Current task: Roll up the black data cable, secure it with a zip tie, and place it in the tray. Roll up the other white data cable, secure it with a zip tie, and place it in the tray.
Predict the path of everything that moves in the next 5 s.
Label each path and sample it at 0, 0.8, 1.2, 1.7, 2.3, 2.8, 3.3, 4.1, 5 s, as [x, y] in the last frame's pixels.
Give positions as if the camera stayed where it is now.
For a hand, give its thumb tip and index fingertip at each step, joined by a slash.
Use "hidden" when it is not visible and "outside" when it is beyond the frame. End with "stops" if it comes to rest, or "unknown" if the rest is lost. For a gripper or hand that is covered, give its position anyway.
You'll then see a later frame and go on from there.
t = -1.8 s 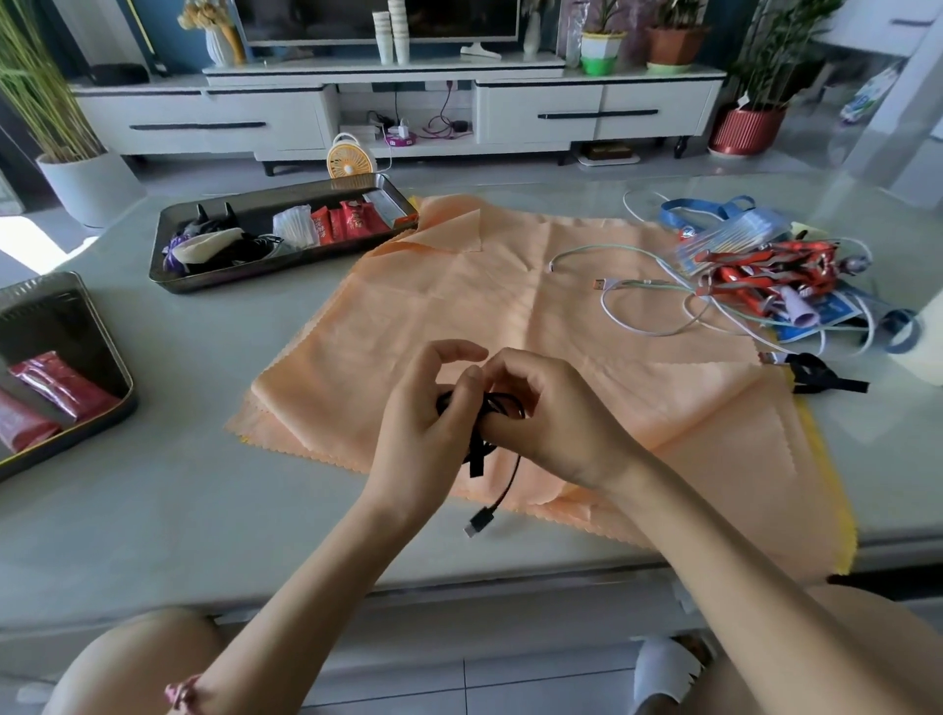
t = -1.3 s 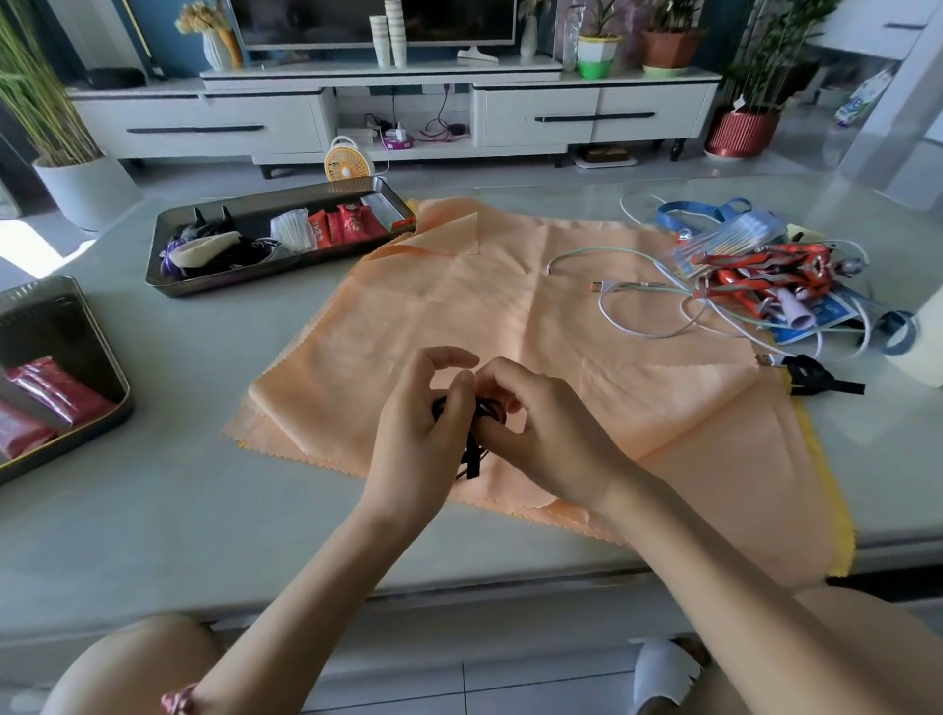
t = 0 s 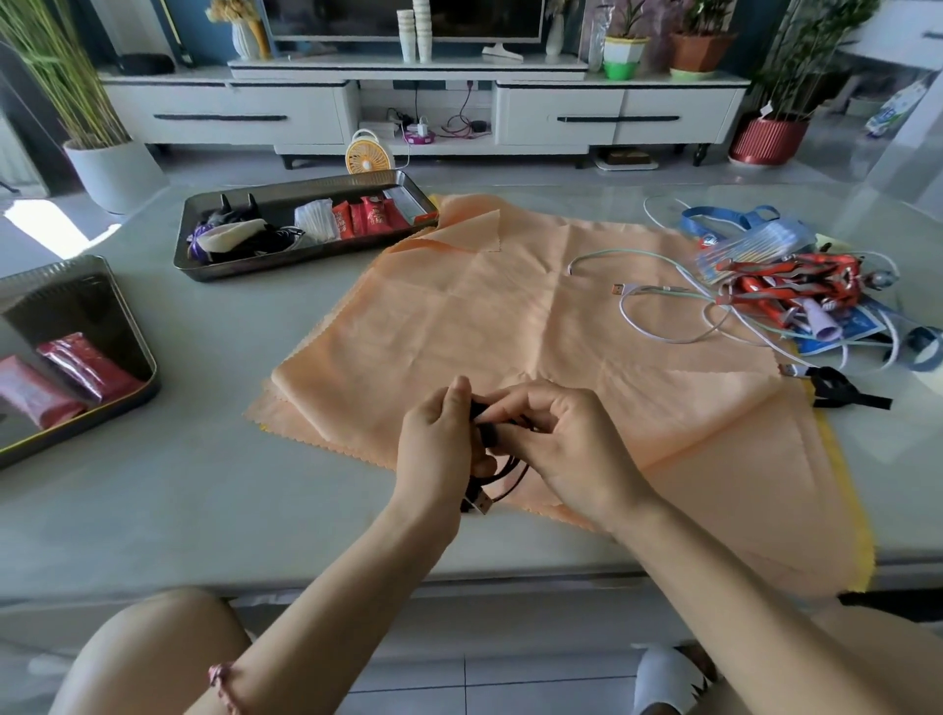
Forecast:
black data cable: [498, 460] [505, 435] [506, 433] [499, 419] [466, 418] [372, 347] [275, 264] [287, 232] [287, 232]
black cable tie strap: [485, 433] [492, 404] [495, 402] [488, 377] [441, 379] [337, 311] [258, 229] hidden hidden
white data cable: [663, 336] [663, 336] [663, 336] [663, 336] [663, 336] [663, 336] [663, 336] [663, 336] [622, 338]
left hand: [460, 374]/[495, 413] [472, 366]/[503, 405] [480, 363]/[488, 403] [461, 349]/[471, 377] [420, 336]/[434, 368] [300, 287]/[326, 309] [155, 259]/[196, 284] [166, 323]/[185, 309] [603, 377]/[641, 383]
right hand: [476, 429]/[472, 422] [477, 413]/[494, 389] [496, 382]/[484, 396] [494, 362]/[487, 363] [451, 374]/[436, 365] [372, 336]/[354, 340] [270, 252]/[263, 268] [317, 270]/[318, 268] [661, 346]/[662, 335]

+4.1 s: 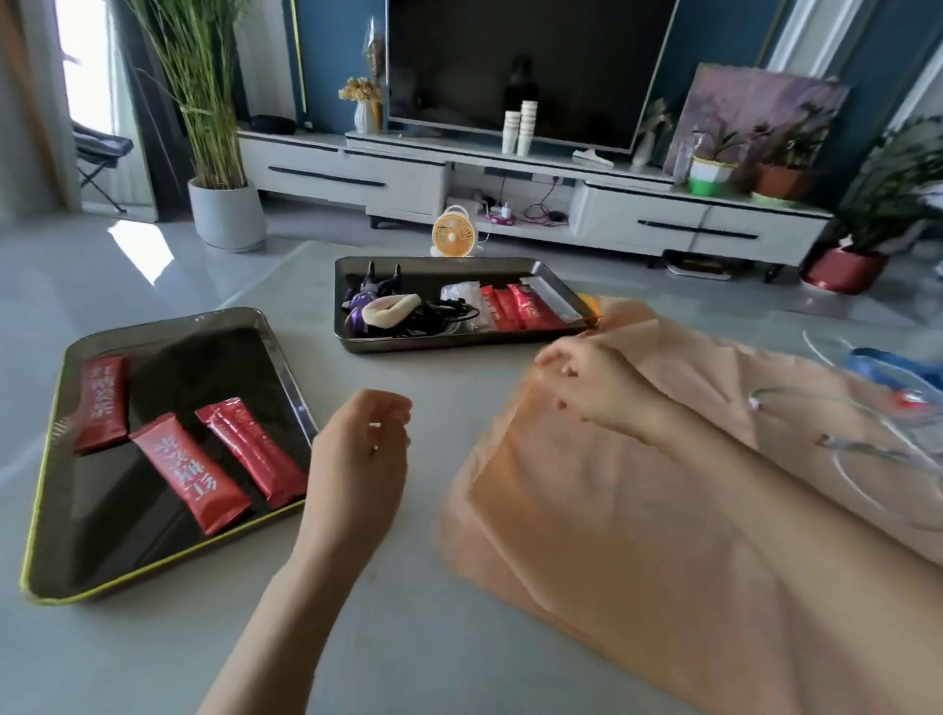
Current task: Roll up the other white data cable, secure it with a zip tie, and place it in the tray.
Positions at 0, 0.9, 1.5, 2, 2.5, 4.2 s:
white data cable: [869, 494] [829, 497] [809, 544] [671, 467] [726, 643] [888, 599]
left hand: [387, 414]/[413, 402] outside [911, 500]/outside [661, 342]/[668, 350] outside outside
right hand: [537, 371]/[532, 366] outside outside outside/[937, 579] [921, 651]/[938, 677] outside

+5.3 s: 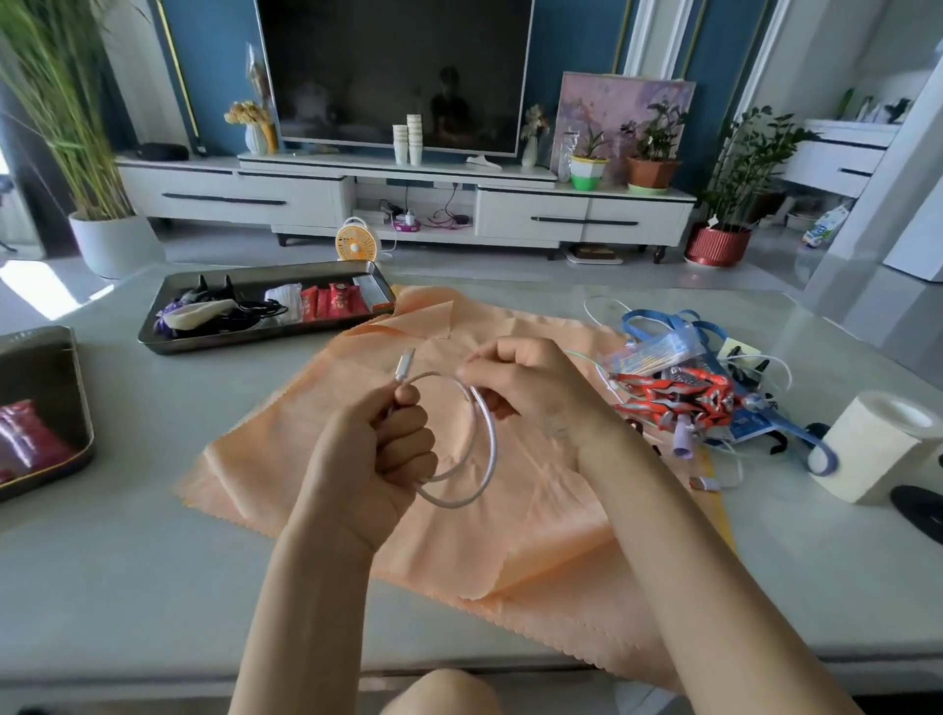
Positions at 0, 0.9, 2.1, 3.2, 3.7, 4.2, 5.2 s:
white data cable: [457, 441] [388, 410] [419, 451] [394, 384] [445, 430] [444, 467] [380, 429]
left hand: [404, 385]/[399, 399] [356, 366]/[349, 379] [405, 409]/[429, 424] [361, 336]/[343, 353] [423, 374]/[413, 403] [413, 372]/[432, 410] [377, 387]/[410, 408]
right hand: [456, 369]/[457, 378] [387, 493]/[395, 514] [423, 427]/[408, 413] [502, 409]/[480, 401] [446, 379]/[427, 366] [444, 383]/[443, 416] [402, 383]/[400, 390]

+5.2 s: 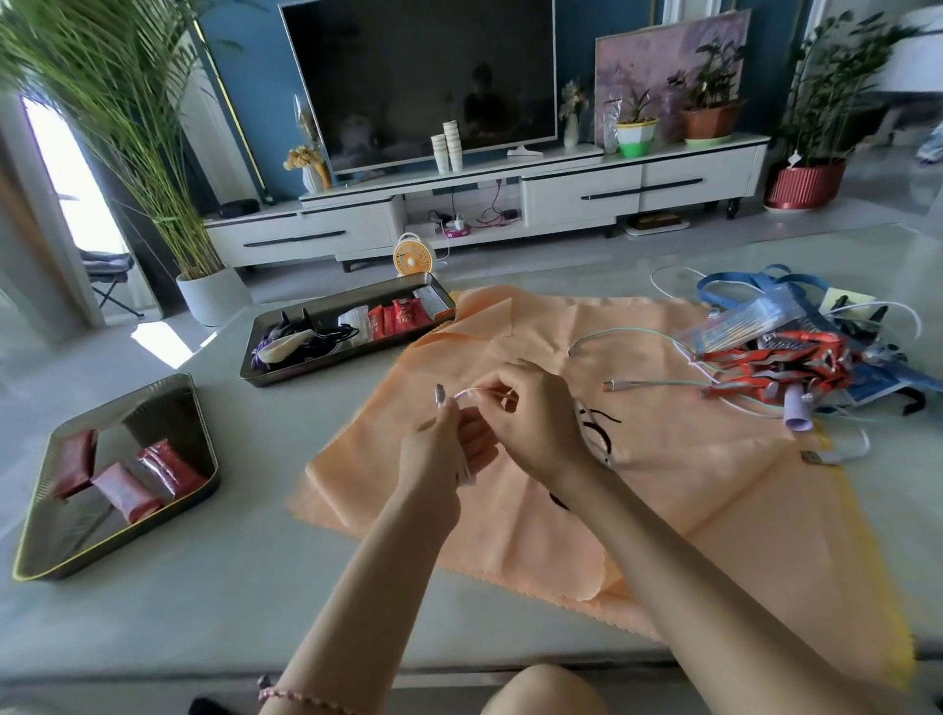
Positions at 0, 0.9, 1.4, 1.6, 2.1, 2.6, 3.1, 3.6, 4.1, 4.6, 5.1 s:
white data cable: [461, 435] [372, 402] [347, 384] [421, 395] [495, 475] [388, 462] [424, 426] [354, 427] [364, 474] [385, 418] [496, 484]
black cable tie strap: [592, 439] [609, 412] [583, 423] [569, 413] [607, 402] [652, 406] [638, 425] stops
black cable tie strap: hidden hidden [625, 422] [594, 412] [616, 413] [638, 414] [662, 416] stops
left hand: [454, 395]/[488, 411] [340, 389]/[320, 399] [316, 362]/[289, 378] [387, 362]/[368, 380] [475, 417]/[471, 439] [364, 404]/[361, 428] [393, 386]/[383, 410] [310, 392]/[309, 379] [345, 425]/[377, 436] [341, 397]/[313, 420] [496, 438]/[507, 471]
right hand: [477, 388]/[476, 395] [597, 421]/[583, 411] [651, 409]/[632, 404] [595, 388]/[584, 364] [604, 395]/[608, 408] [663, 397]/[655, 403] [408, 490]/[418, 458] [427, 475]/[441, 496] [375, 453]/[354, 431] [437, 459]/[442, 470] [514, 433]/[499, 449]

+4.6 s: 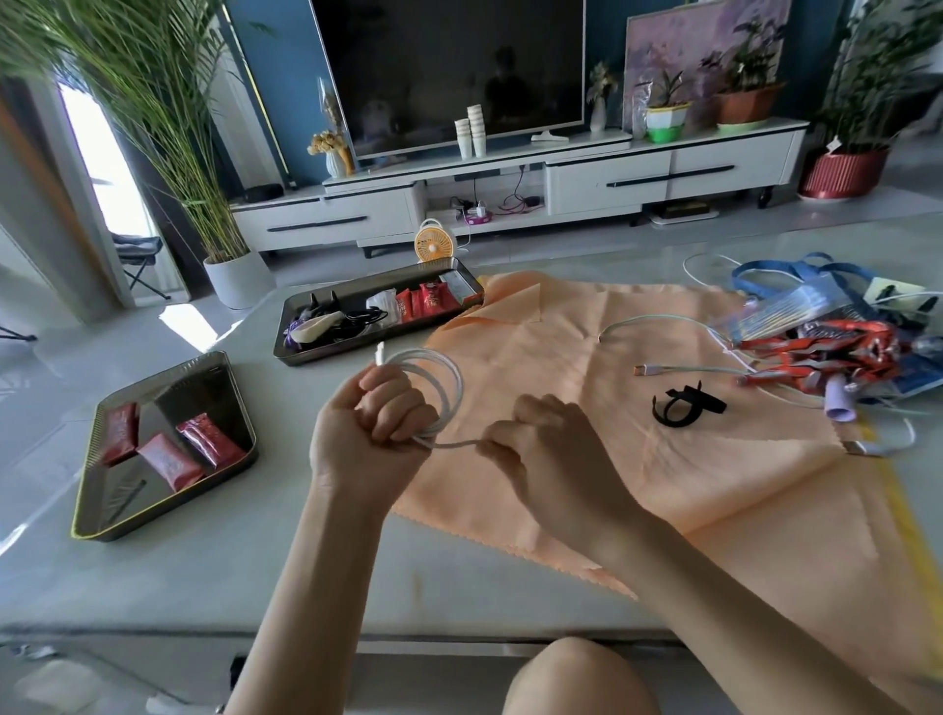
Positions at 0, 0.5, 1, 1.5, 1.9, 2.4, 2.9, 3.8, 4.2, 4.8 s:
white data cable: [430, 395] [538, 463] [545, 487] [591, 507] [602, 487] [670, 406] [605, 426] [565, 422] [605, 442] [628, 444]
black cable tie strap: [676, 408] [676, 408] [676, 408] [676, 408] [676, 408] [701, 406] [676, 380] [598, 395] [647, 422] [697, 413]
black cable tie strap: [703, 400] [703, 400] [703, 400] [703, 400] [703, 400] [696, 383] [689, 368] hidden hidden [747, 434]
left hand: [389, 373]/[364, 393] [537, 418]/[550, 449] [511, 422]/[553, 444] [561, 437]/[575, 461] [579, 433]/[615, 462] [617, 356]/[653, 381] [572, 374]/[584, 406] [578, 384]/[569, 403] [627, 408]/[618, 421] [647, 410]/[637, 417]
right hand: [479, 437]/[482, 448] [556, 414]/[540, 429] [543, 424]/[535, 454] [572, 422]/[583, 465] [591, 404]/[608, 447] [705, 347]/[688, 372] [700, 376]/[699, 383] [779, 380]/[771, 382] [658, 391]/[630, 362] [743, 364]/[732, 371]

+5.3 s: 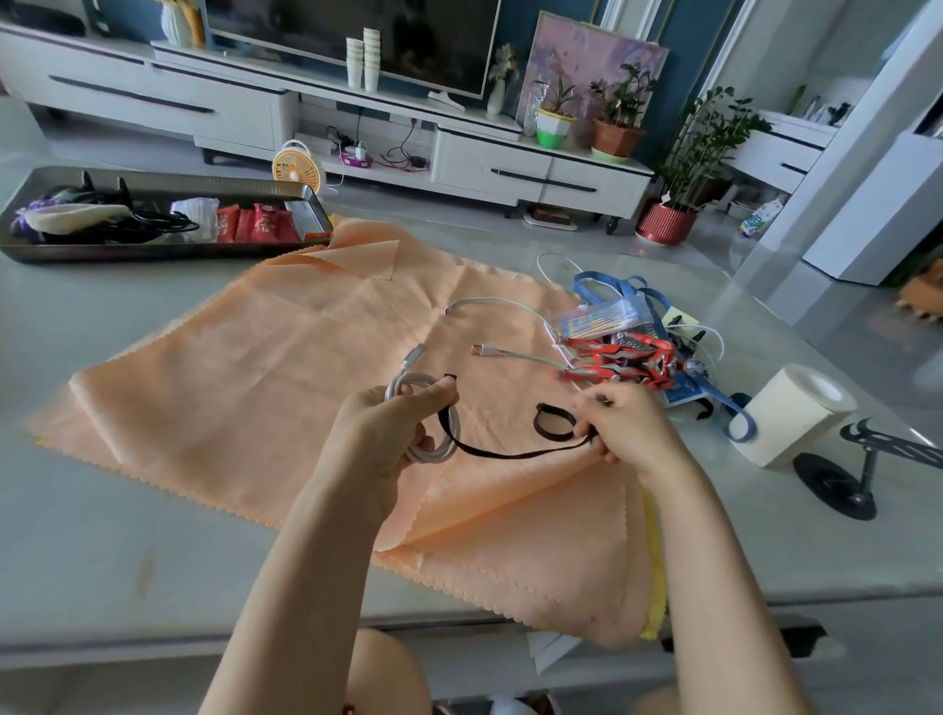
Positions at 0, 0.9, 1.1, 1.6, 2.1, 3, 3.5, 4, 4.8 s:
white data cable: [427, 417] [434, 422] [454, 420] [450, 413] [471, 415] [499, 464] [508, 465] [523, 453] [509, 473]
black cable tie strap: [508, 453] [471, 405] [500, 437] [448, 501] [462, 440] [487, 455] [519, 430] [526, 413] [535, 385]
left hand: [452, 383]/[449, 396] [422, 353]/[430, 389] [408, 341]/[432, 390] [420, 355]/[439, 403] [442, 371]/[444, 415] [481, 386]/[493, 406] [516, 393]/[514, 420] [523, 390]/[520, 416] [494, 397]/[496, 425]
right hand: [585, 403]/[568, 412] [471, 401]/[471, 413] [497, 366]/[483, 380] [455, 385]/[446, 426] [453, 421]/[474, 391] [489, 438]/[478, 423] [511, 404]/[511, 390] [511, 389]/[498, 362] [534, 344]/[524, 342]

